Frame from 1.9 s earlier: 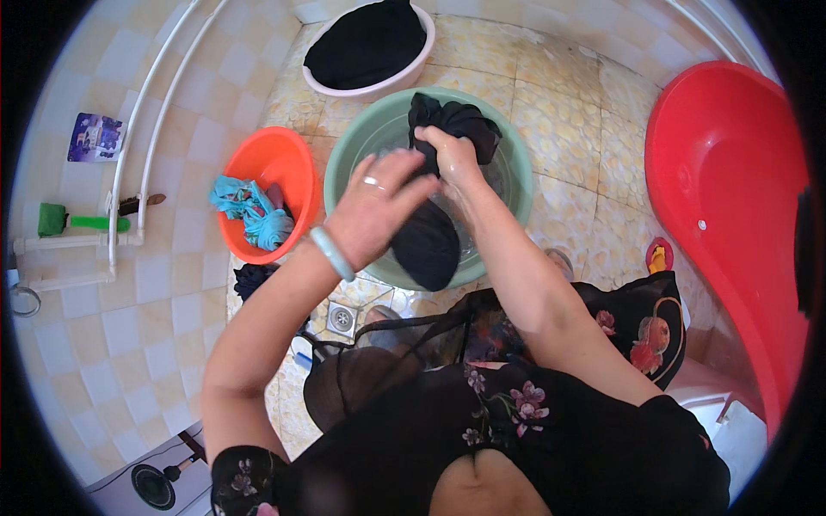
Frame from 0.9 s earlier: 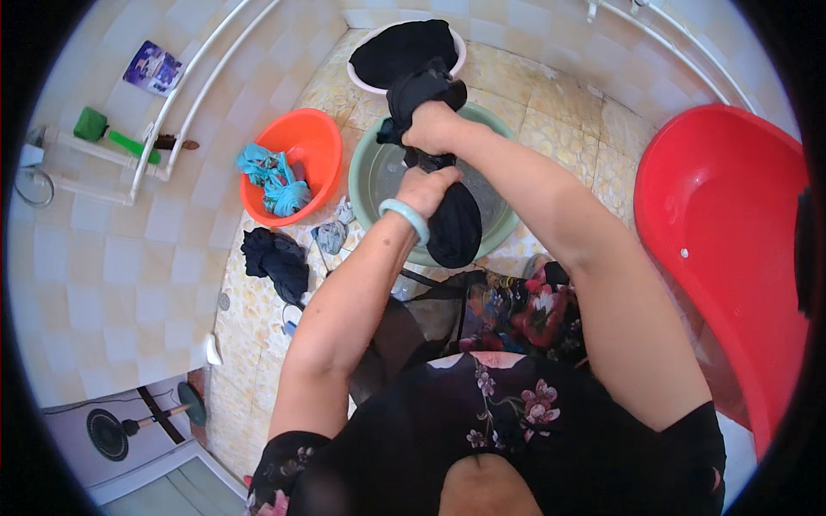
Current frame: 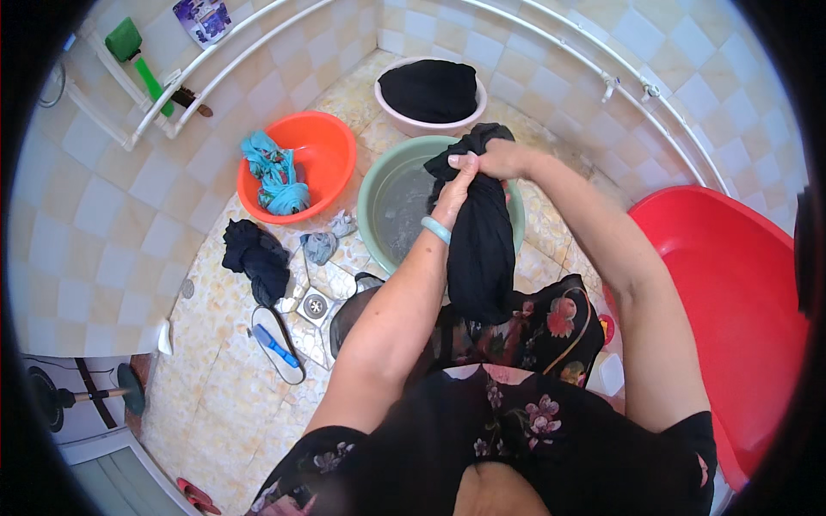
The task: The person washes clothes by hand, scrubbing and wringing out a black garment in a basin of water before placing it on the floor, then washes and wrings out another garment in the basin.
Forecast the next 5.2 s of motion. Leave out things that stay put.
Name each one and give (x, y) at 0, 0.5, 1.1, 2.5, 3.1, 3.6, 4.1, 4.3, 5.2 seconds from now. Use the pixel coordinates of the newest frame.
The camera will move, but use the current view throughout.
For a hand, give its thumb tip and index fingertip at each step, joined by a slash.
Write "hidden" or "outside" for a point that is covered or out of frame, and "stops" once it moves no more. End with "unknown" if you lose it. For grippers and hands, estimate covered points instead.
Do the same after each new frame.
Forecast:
black garment: (481, 217) (463, 203) (458, 213) (483, 206) (464, 203) (478, 201) (500, 223) (496, 235) (475, 209)
left hand: (465, 153)/(485, 166) (453, 136)/(481, 140) (465, 160)/(490, 168) (492, 152)/(508, 167) (454, 145)/(491, 139) (501, 147)/(510, 168) (506, 165)/(486, 160) (489, 172)/(469, 171) (454, 137)/(483, 139)
right hand: (452, 155)/(480, 157) (490, 198)/(465, 186) (527, 116)/(489, 94) (527, 85)/(503, 96) (492, 201)/(442, 195) (487, 97)/(454, 116) (449, 161)/(450, 134) (441, 161)/(449, 136) (531, 189)/(481, 189)

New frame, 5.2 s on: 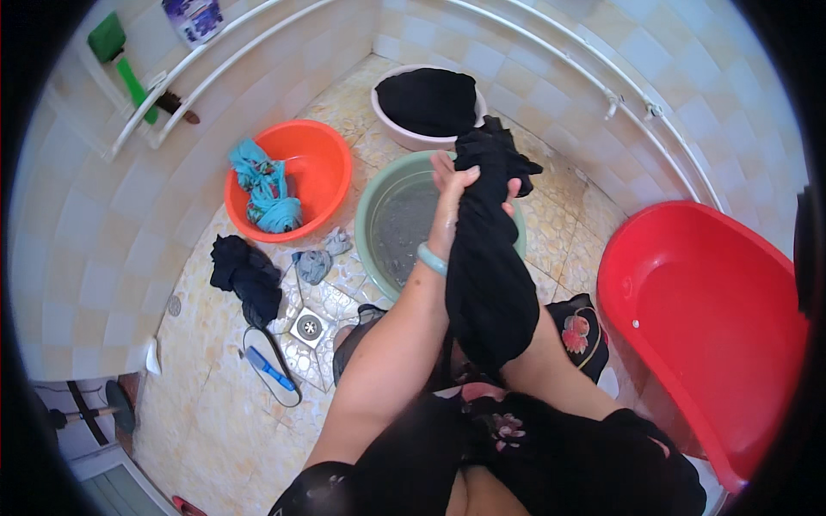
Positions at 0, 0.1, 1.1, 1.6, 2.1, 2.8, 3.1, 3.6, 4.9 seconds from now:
black garment: (488, 239) (473, 235) (507, 238) (531, 249) (520, 260) (241, 266) (207, 292) (236, 278) (258, 261)
turquoise floral garment: (263, 187) (263, 187) (263, 187) (263, 187) (263, 187) (263, 187) (263, 187) (263, 187) (266, 153)
left hand: (470, 163)/(497, 164) (454, 167)/(485, 162) (520, 177)/(508, 171) (515, 168)/(504, 170) (503, 187)/(503, 186) (240, 206)/(214, 222) (213, 260)/(178, 253) (242, 288)/(218, 266) (250, 141)/(237, 143)
right hand: (546, 220)/(492, 215) (536, 237)/(478, 225) (448, 145)/(463, 144) (452, 170)/(457, 158) (439, 180)/(442, 175) (510, 209)/(512, 208) (522, 225)/(524, 227) (536, 240)/(539, 240) (477, 274)/(476, 271)

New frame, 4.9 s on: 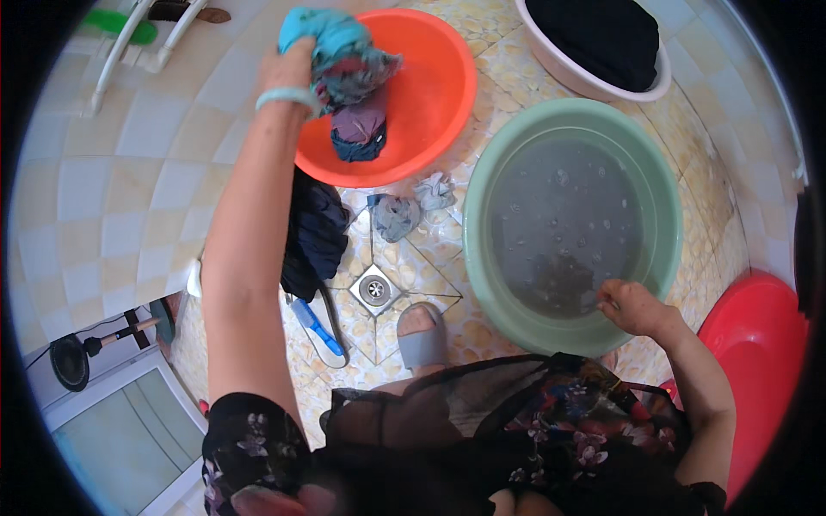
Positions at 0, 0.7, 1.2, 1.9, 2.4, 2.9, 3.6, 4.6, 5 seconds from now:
turquoise floral garment: (336, 55) (400, 56) stops
purple padded bra: (360, 120) (359, 120) (371, 131) (365, 72) (603, 213) (559, 236) (563, 232) (563, 217) (551, 214)
left hand: (313, 37)/(297, 39) (384, 154)/(348, 112) (369, 158)/(367, 146) (338, 61)/(349, 55) (556, 185)/(560, 187) (521, 247)/(548, 225) (531, 200)/(549, 206) (519, 204)/(511, 202) (507, 195)/(497, 188)
right hand: (604, 303)/(604, 296) (608, 300)/(607, 294) (610, 299)/(610, 293) (595, 289)/(595, 280) (614, 215)/(606, 202) (573, 239)/(576, 224) (507, 266)/(511, 256) (618, 214)/(617, 217) (578, 225)/(584, 207)

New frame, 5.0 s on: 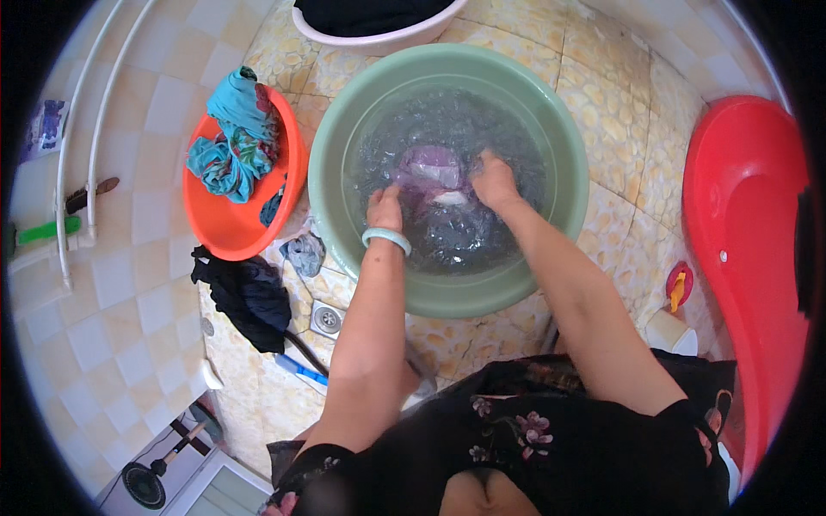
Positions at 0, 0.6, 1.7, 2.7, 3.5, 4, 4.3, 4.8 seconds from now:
purple padded bra: (432, 178) (412, 174) (446, 161) (454, 112) (415, 102) (419, 132) (418, 103) (441, 195)
left hand: (392, 184)/(387, 181) (393, 172)/(417, 168) (419, 165)/(394, 156) (356, 123)/(362, 123) (318, 130)/(323, 118) (291, 133)/(298, 126) (282, 151)/(296, 130) (394, 241)/(391, 224)
right hand: (473, 170)/(473, 151) (393, 200)/(401, 188) (456, 145)/(454, 145) (521, 62)/(507, 61) (543, 49)/(524, 50) (543, 92)/(531, 84) (556, 69)/(538, 62) (517, 181)/(510, 172)

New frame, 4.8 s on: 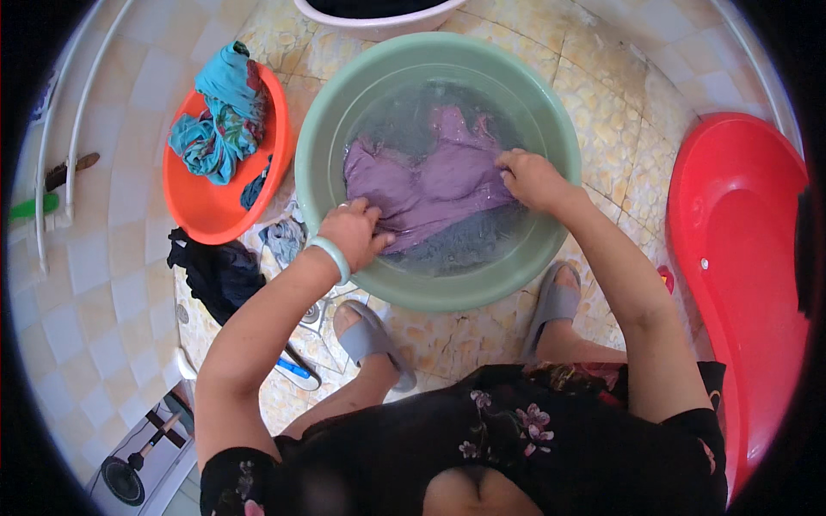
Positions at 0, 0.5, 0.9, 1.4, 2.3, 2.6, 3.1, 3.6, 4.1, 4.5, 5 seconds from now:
purple padded bra: (429, 183) (418, 168) (421, 175) (438, 167) (403, 191) (391, 182) (439, 154) (438, 167) (399, 176) (422, 173) (425, 174)
left hand: (377, 229)/(374, 211) (418, 203)/(384, 169) (423, 219)/(400, 168) (462, 217)/(437, 183) (370, 148)/(429, 143) (382, 150)/(409, 145) (397, 147)/(397, 137) (410, 153)/(415, 161) (379, 154)/(404, 147) (397, 156)/(410, 146) (422, 160)/(402, 161)
right hand: (507, 174)/(501, 164) (457, 191)/(476, 148) (464, 207)/(469, 157) (433, 178)/(433, 169) (404, 230)/(397, 214) (373, 216)/(384, 178) (480, 131)/(489, 131) (447, 150)/(452, 140) (378, 209)/(389, 192) (429, 137)/(440, 140) (453, 165)/(457, 148)

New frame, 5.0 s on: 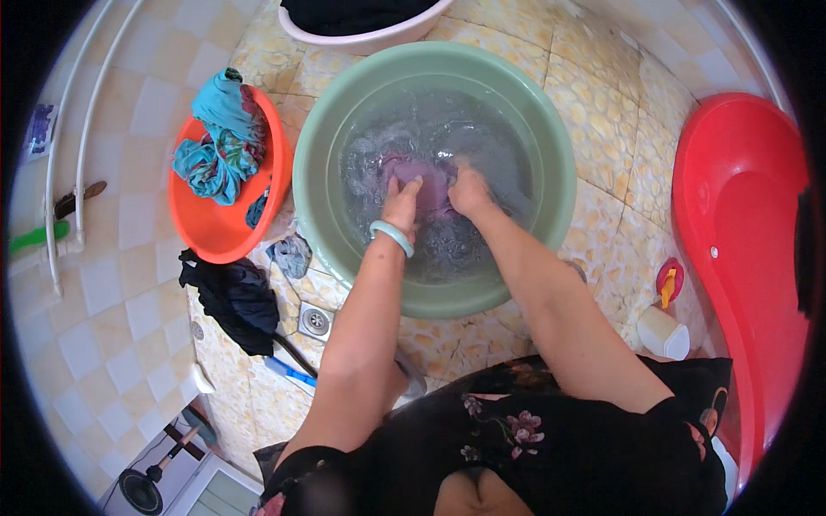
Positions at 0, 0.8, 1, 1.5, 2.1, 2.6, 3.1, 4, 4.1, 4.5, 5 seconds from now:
purple padded bra: (421, 183) (384, 177) (434, 175) (430, 196) (415, 182) (408, 155) (461, 157) (433, 185) (440, 179) (464, 185) (452, 181)
left hand: (415, 170)/(398, 172) (379, 174)/(396, 164) (405, 158)/(417, 150) (390, 184)/(383, 186) (355, 161)/(392, 148) (396, 140)/(399, 130) (446, 159)/(423, 136) (451, 176)/(462, 179) (455, 179)/(465, 180) (492, 192)/(488, 189) (468, 186)/(429, 153)
right hand: (449, 172)/(451, 154) (383, 183)/(396, 169) (440, 137)/(451, 138) (448, 153)/(456, 147) (412, 133)/(409, 126) (463, 136)/(457, 142) (466, 145)/(457, 134) (438, 151)/(430, 137) (452, 128)/(433, 125) (435, 147)/(431, 144) (423, 137)/(427, 129)

